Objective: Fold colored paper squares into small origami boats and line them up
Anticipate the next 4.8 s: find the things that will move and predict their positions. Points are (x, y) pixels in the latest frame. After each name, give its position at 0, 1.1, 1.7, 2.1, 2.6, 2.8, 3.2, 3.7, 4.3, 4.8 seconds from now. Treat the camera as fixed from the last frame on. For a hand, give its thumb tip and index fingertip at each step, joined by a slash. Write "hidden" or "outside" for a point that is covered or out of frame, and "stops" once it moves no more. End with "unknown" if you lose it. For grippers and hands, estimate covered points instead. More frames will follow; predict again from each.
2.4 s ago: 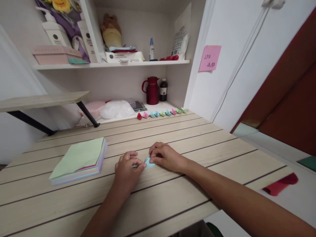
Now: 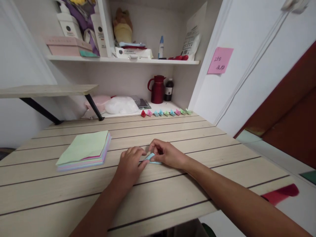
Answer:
light blue folded origami paper: (150, 158) (156, 157) (148, 145) (150, 150) (146, 160) (146, 158) (147, 155) (146, 156) (144, 149) (142, 146)
left hand: (146, 160)/(147, 157) (154, 159)/(156, 151) (147, 148)/(147, 153) (149, 152)/(146, 161) (146, 147)/(150, 157) (146, 146)/(151, 155) (148, 151)/(147, 151) (147, 151)/(146, 148) (145, 149)/(142, 143) (144, 146)/(140, 142)
right hand: (151, 161)/(151, 152) (161, 155)/(149, 141) (156, 143)/(150, 145) (154, 152)/(148, 140) (150, 155)/(152, 153) (149, 155)/(152, 152) (149, 154)/(151, 152) (150, 151)/(147, 152) (149, 148)/(148, 145) (147, 152)/(150, 148)

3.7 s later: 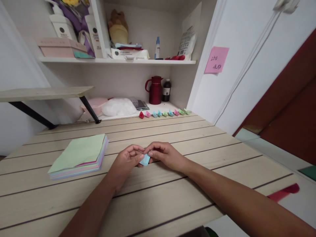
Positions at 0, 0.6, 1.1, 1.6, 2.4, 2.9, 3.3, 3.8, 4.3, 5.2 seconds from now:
light blue folded origami paper: (145, 160) (142, 153) (141, 149) (142, 148) (141, 149) (143, 151) (142, 153) (134, 144) (140, 144) (141, 142)
left hand: (146, 154)/(145, 151) (144, 152)/(141, 146) (143, 149)/(139, 145) (143, 149)/(140, 145) (142, 150)/(139, 147) (144, 152)/(143, 148) (142, 152)/(141, 144) (132, 145)/(128, 142) (137, 147)/(136, 155) (140, 151)/(143, 148)
right hand: (149, 154)/(146, 156) (148, 151)/(146, 148) (146, 156)/(149, 151) (147, 154)/(149, 150) (147, 154)/(147, 150) (146, 152)/(148, 152) (144, 155)/(146, 144) (132, 144)/(140, 147) (137, 144)/(141, 149) (144, 141)/(145, 139)

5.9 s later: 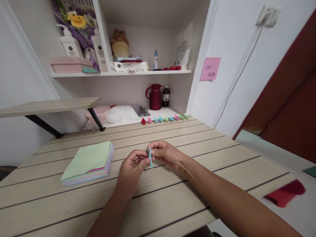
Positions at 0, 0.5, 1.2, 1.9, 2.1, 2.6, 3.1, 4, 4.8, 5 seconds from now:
light blue folded origami paper: (150, 157) (147, 154) (145, 156) (139, 154) (141, 154) (140, 153) (143, 152) (134, 151) (138, 154) (139, 155)
left hand: (151, 158)/(148, 157) (148, 157)/(147, 154) (145, 157)/(146, 156) (136, 159)/(139, 158) (136, 158)/(138, 155) (141, 155)/(138, 150) (148, 153)/(147, 150) (134, 150)/(134, 152) (138, 151)/(141, 158) (137, 151)/(140, 154)
right hand: (150, 153)/(149, 152) (147, 150)/(147, 150) (145, 152)/(145, 153) (140, 159)/(139, 148) (145, 158)/(140, 148) (141, 152)/(139, 151) (144, 153)/(142, 150) (145, 146)/(140, 152) (138, 155)/(140, 162) (138, 156)/(141, 164)

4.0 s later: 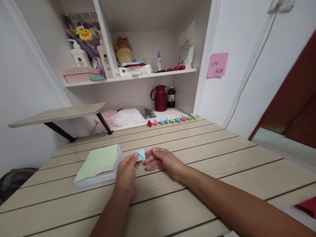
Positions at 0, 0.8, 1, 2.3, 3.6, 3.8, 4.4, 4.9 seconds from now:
light blue folded origami paper: (141, 155) (145, 158) (145, 158) (150, 156) (149, 157) (147, 157) (153, 162) (154, 165)
left hand: (140, 154)/(141, 155) (144, 155)/(148, 161) (144, 154)/(147, 158) (140, 153)/(143, 145) (147, 157)/(146, 161) (146, 158)/(145, 159) (150, 161)/(149, 162) (151, 162)/(151, 162)
right hand: (151, 149)/(147, 155) (145, 159)/(147, 165) (145, 159)/(148, 167) (155, 159)/(155, 168) (147, 164)/(148, 160) (151, 158)/(149, 151) (154, 158)/(154, 160) (155, 161)/(153, 162)

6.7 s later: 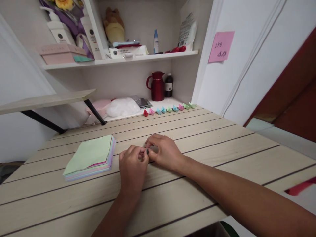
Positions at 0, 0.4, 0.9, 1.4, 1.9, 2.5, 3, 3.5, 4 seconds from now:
light blue folded origami paper: (148, 152) (148, 161) (146, 162) (142, 159) (159, 140) (164, 149) (165, 151) (163, 141) (162, 142)
left hand: (144, 154)/(146, 155) (141, 151)/(143, 153) (134, 148)/(132, 156) (141, 164)/(138, 165) (155, 145)/(154, 147) (161, 147)/(157, 139) (162, 154)/(160, 150) (161, 144)/(161, 145) (159, 142)/(159, 144)
right hand: (150, 151)/(148, 150) (153, 150)/(149, 151) (150, 161)/(144, 157) (152, 162)/(142, 154) (157, 144)/(156, 139) (163, 140)/(159, 135) (169, 159)/(164, 148) (165, 144)/(164, 142) (161, 145)/(160, 138)

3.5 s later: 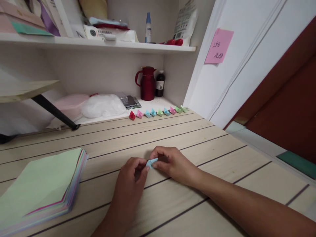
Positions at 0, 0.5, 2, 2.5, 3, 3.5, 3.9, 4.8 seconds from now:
light blue folded origami paper: (152, 163) (149, 165) (150, 157) (151, 154) (147, 160) (144, 159) stops
left hand: (148, 167)/(148, 167) (145, 165)/(146, 166) (141, 160)/(143, 162) (141, 160)/(144, 160) (143, 158)/(147, 167) (143, 159)/(147, 159) stops
right hand: (154, 166)/(153, 164) (149, 169)/(147, 158) (154, 153)/(154, 154) (155, 150)/(156, 151) (156, 156)/(153, 159) (154, 163)/(151, 163) (148, 168)/(146, 152) (153, 165)/(149, 157)

